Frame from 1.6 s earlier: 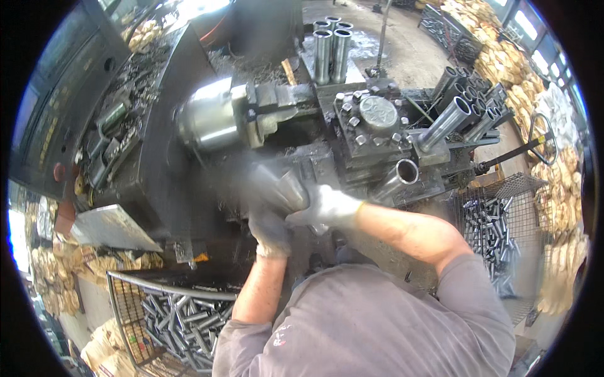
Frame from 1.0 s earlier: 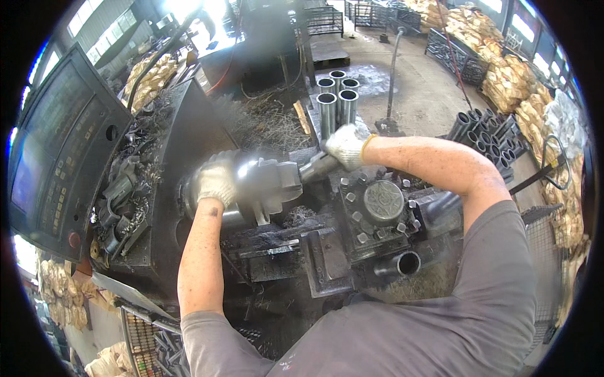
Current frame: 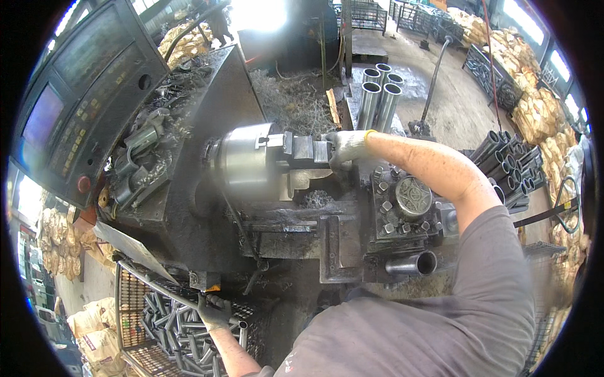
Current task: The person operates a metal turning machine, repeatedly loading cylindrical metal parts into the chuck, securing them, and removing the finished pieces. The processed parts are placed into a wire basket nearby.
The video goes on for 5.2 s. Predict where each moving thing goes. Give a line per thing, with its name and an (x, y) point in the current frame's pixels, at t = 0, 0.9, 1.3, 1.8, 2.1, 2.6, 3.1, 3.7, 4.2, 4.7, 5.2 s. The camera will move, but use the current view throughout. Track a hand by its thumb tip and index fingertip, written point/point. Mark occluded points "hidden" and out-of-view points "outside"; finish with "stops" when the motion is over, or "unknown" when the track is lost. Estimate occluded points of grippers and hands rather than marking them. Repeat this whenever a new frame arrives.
steel tube: (322, 152) (338, 147) (338, 147) (338, 147) hidden hidden hidden hidden hidden hidden hidden
steel tube: (448, 221) (448, 221) (448, 221) (485, 197) outside outside outside hidden hidden hidden hidden
left hand: (198, 293)/(206, 298) (112, 161)/(94, 145) (264, 286)/(260, 277) (299, 369)/(297, 370) outside outside outside outside unknown
right hand: (333, 170)/(331, 153) (490, 256)/(495, 241) (487, 252)/(494, 236) (463, 178)/(478, 161) outside outside outside unknown

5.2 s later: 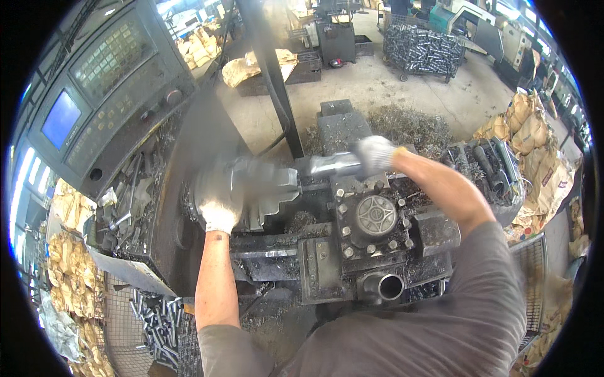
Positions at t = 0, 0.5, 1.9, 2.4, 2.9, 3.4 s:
steel tube: (382, 287) hidden (352, 314) (280, 294) (281, 205) (311, 178)
steel tube: (332, 165) (346, 277) hidden hidden hidden hidden
steel half sleeve: (323, 171) (327, 217) (309, 322) (271, 293) (266, 213) hidden
steel half sleeve: (323, 161) (347, 202) (325, 286) (311, 276) (267, 193) hidden
left hand: (237, 186)/(218, 158) (292, 230)/(279, 195) (292, 293)/(327, 303) (253, 268)/(279, 267) (331, 251)/(322, 236) (222, 313)/(229, 311)
right hand: (363, 181)/(362, 163) (339, 283)/(339, 238) (345, 312)/(349, 293) (312, 284)/(324, 270) (310, 227)/(294, 176) (320, 196)/(318, 178)

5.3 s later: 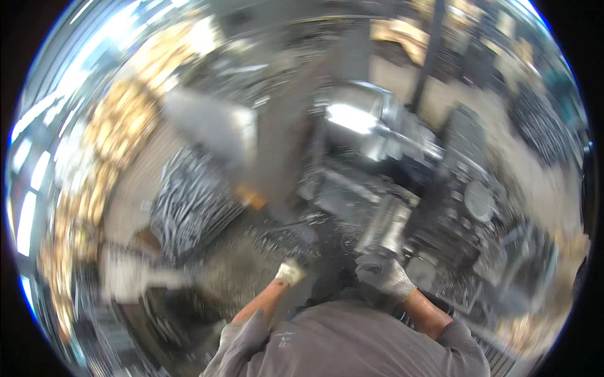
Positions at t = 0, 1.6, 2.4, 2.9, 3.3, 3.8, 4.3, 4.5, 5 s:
left hand: (312, 265)/(310, 258) outside outside outside outside outside outside outside outside
right hand: (361, 274)/(360, 262) outside outside outside outside outside outside outside outside

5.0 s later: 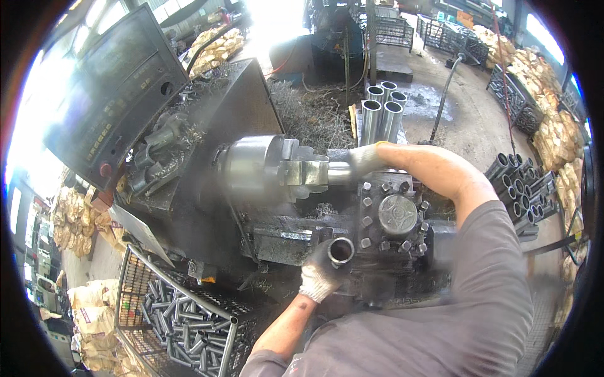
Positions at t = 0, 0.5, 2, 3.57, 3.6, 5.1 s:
steel tube: (338, 172) (335, 239) (393, 287) stops
steel tube: (336, 254) hidden (288, 258) (349, 172) (345, 171) (343, 185)
left hand: (348, 259)/(340, 244) (305, 301)/(307, 256) (256, 233)/(283, 229) (229, 278)/(238, 278) (214, 282)/(226, 285) (180, 214)/(168, 201)
right hand: (349, 190)/(350, 176) (353, 275)/(360, 236) (320, 292)/(327, 282) (358, 192)/(361, 178) (365, 194)/(370, 180) (435, 300)/(443, 288)

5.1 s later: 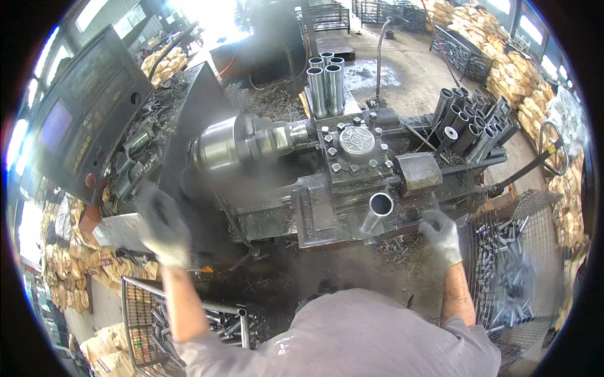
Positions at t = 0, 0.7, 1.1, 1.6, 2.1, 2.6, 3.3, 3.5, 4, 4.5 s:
steel tube: (376, 214) (334, 286) outside outside hidden hidden hidden hidden hidden hidden
left hand: (163, 196)/(151, 184) (322, 369)/(320, 368) outside (453, 375)/(456, 365) outside outside unknown
right hand: (423, 226)/(426, 214) (333, 285)/(331, 276) outside outside unknown

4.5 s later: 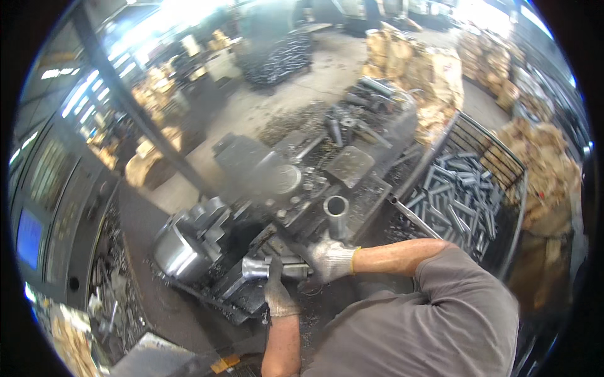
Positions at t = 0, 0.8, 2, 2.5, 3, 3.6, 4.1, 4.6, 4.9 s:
steel tube: (337, 217) (337, 217) (224, 242) (236, 201) (227, 204) (218, 207) (218, 207) hidden hidden
steel half sleeve: (264, 272) (294, 294) (222, 258) hidden hidden hidden hidden hidden hidden
steel half sleeve: (264, 263) (297, 264) (211, 240) hidden hidden hidden hidden hidden hidden
thin metal lever: hidden hidden hidden (263, 334) (261, 347) (261, 347) hidden hidden hidden
left hand: (277, 260)/(282, 253) (275, 282)/(289, 272) (229, 275)/(237, 262) (256, 366)/(261, 360) (231, 376)/(236, 370) (125, 259)/(102, 249) (207, 288)/(197, 284) (506, 332)/(504, 331) (532, 275)/(529, 270)
right hand: (306, 286)/(286, 246) (415, 177)/(418, 161) (252, 253)/(227, 230) (255, 203)/(240, 197) (241, 210)/(225, 200) (320, 230)/(309, 223) (317, 282)/(307, 279) outside outside

